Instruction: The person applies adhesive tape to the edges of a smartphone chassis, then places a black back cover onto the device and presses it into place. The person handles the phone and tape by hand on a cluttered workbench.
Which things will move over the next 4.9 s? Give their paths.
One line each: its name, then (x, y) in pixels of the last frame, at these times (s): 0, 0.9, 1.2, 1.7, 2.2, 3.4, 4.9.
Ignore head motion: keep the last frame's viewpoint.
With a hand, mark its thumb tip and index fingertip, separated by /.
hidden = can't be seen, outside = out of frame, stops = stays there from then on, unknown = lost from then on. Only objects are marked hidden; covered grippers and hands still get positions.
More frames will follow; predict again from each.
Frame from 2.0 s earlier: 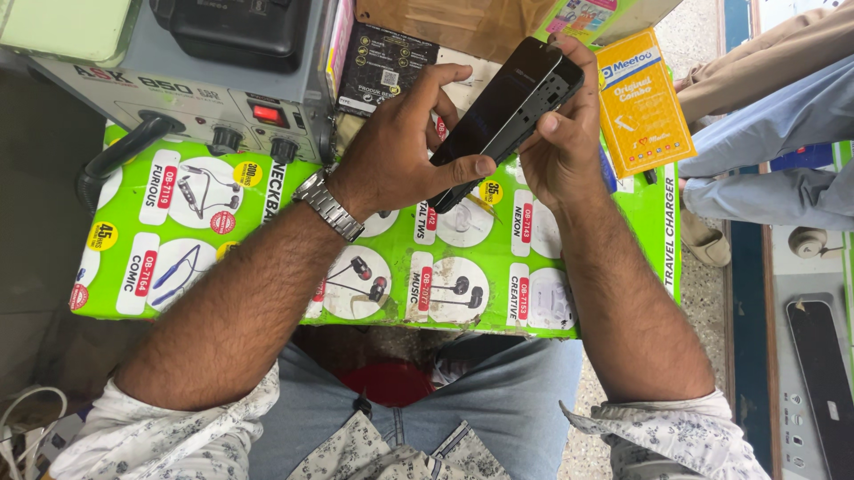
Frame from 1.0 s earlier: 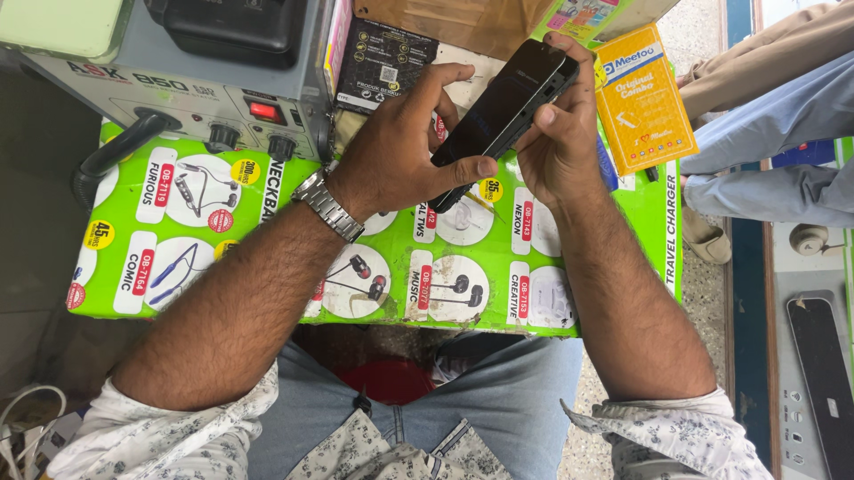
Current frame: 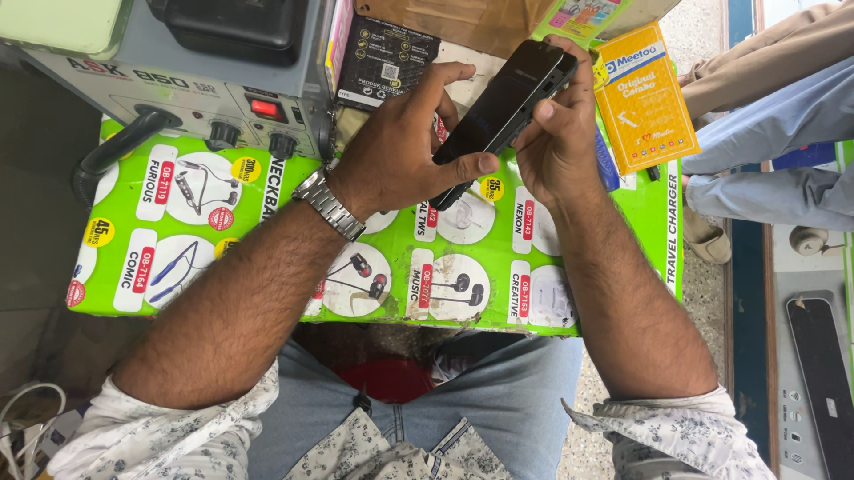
left hand: (496, 172)/(467, 71) (495, 164)/(467, 70) (495, 160)/(464, 65) (493, 165)/(462, 69) (494, 167)/(462, 71) (486, 165)/(446, 69) (486, 168)/(452, 71)
right hand: (542, 104)/(553, 40) (544, 96)/(552, 40) (547, 102)/(554, 41) (552, 103)/(560, 39) (545, 102)/(557, 41) (535, 93)/(529, 60) (535, 88)/(531, 52)

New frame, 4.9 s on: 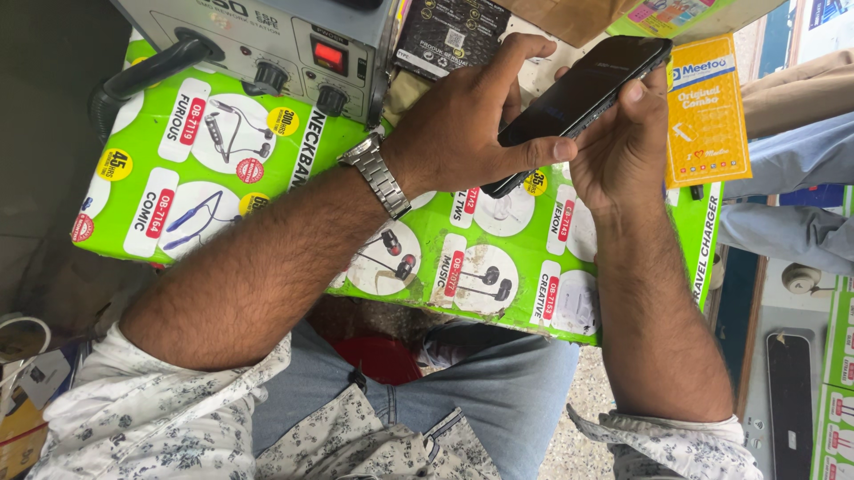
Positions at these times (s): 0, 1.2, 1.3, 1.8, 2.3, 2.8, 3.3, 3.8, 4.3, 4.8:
black smartphone with loose screen panel: (572, 109) (572, 108) (574, 109) (577, 108) (590, 105) (598, 119) (610, 99) (599, 69) (585, 76) (566, 48)
left hand: (566, 160)/(545, 48) (570, 162)/(548, 52) (570, 162)/(549, 54) (572, 169)/(553, 80) (578, 176)/(557, 90) (579, 186)/(582, 88) (561, 135)/(560, 112) (556, 102)/(553, 85) (557, 96)/(557, 78) (538, 56)/(543, 40)
right hand: (631, 83)/(627, 42) (627, 86)/(626, 41) (627, 84)/(625, 47) (631, 89)/(633, 45) (642, 101)/(647, 45) (659, 129)/(645, 54) (687, 87)/(640, 73) (599, 98)/(616, 68) (604, 94)/(609, 56) (572, 137)/(604, 48)

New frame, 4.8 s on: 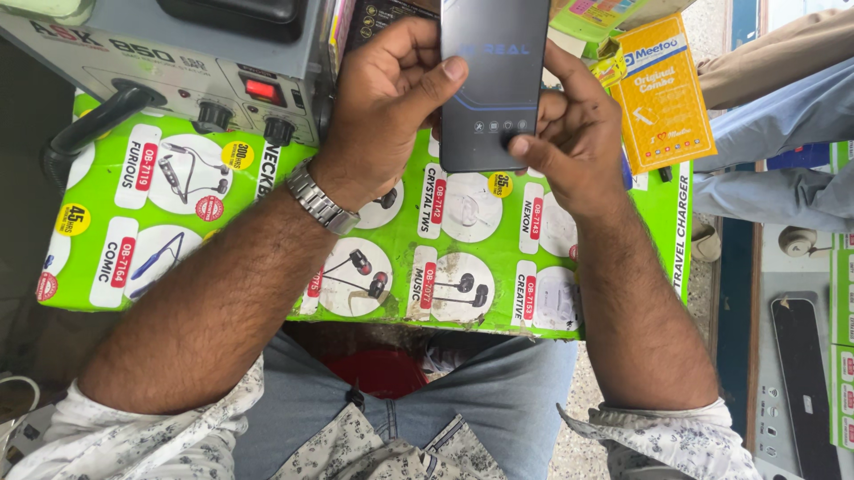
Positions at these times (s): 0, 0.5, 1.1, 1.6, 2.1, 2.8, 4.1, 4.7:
black smartphone with loose screen panel: (492, 53) (494, 48) (513, 41) (457, 77) (501, 124) (491, 115) (445, 70) (509, 140)
left hand: (460, 66)/(467, 49) (461, 60)/(472, 45) (475, 143)/(476, 25) (466, 74)/(459, 23) (511, 128)/(506, 81) (498, 111)/(495, 71) (453, 46)/(450, 6) (496, 144)/(519, 91)
right hand: (514, 138)/(534, 48) (512, 139)/(538, 36) (518, 135)/(569, 37) (481, 187)/(505, 87) (538, 125)/(598, 66) (559, 117)/(565, 73) (543, 182)/(531, 178) (574, 107)/(622, 46)

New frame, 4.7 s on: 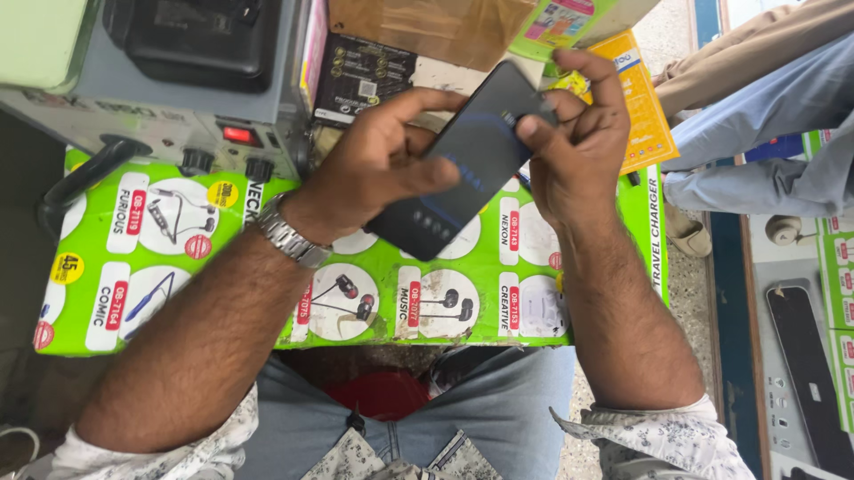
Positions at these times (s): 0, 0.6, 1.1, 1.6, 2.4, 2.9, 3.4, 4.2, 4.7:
black smartphone with loose screen panel: (463, 160) (431, 92) (396, 34) (383, 42) (400, 85) (430, 121) (484, 150) (497, 155) (510, 165)
left hand: (442, 168)/(467, 114) (369, 204)/(314, 166) (403, 66)/(397, 35) (383, 52)/(369, 7) (418, 109)/(413, 83) (445, 146)/(443, 112) (489, 168)/(491, 140) (455, 178)/(480, 135) (481, 162)/(507, 110)
right hand: (521, 123)/(560, 62) (524, 77)/(568, 26) (495, 71)/(543, 12) (499, 75)/(536, 37) (494, 97)/(521, 53) (489, 123)/(565, 8) (517, 157)/(607, 10) (499, 184)/(649, 67) (460, 227)/(638, 96)

